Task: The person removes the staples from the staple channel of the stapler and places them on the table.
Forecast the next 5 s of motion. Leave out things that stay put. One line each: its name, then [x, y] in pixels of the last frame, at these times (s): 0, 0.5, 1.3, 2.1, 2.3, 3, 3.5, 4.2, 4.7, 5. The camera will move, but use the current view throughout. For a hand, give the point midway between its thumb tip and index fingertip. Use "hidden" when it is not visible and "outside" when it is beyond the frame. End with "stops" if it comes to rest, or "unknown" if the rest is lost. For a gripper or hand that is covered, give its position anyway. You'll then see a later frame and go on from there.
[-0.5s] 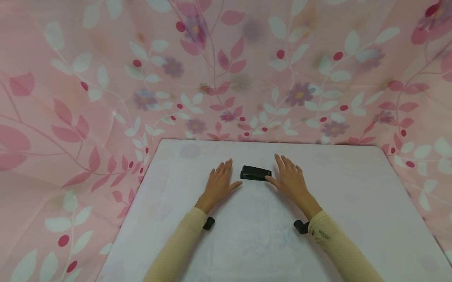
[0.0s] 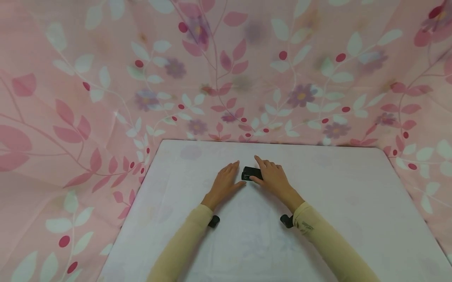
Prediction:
black stapler: [254, 174] [246, 172] [246, 171] [263, 177] [264, 177] [269, 177] [269, 177] [268, 177] stops
right hand: [251, 167] [244, 171] [245, 171] [271, 164] [280, 165] [301, 175] [301, 176] [295, 172] [271, 176] [260, 180]

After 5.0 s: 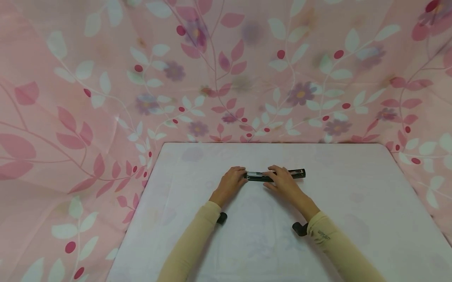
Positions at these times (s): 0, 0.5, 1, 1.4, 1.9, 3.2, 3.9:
right hand: [262, 180] [256, 179] [255, 178] [253, 176] [252, 175] stops

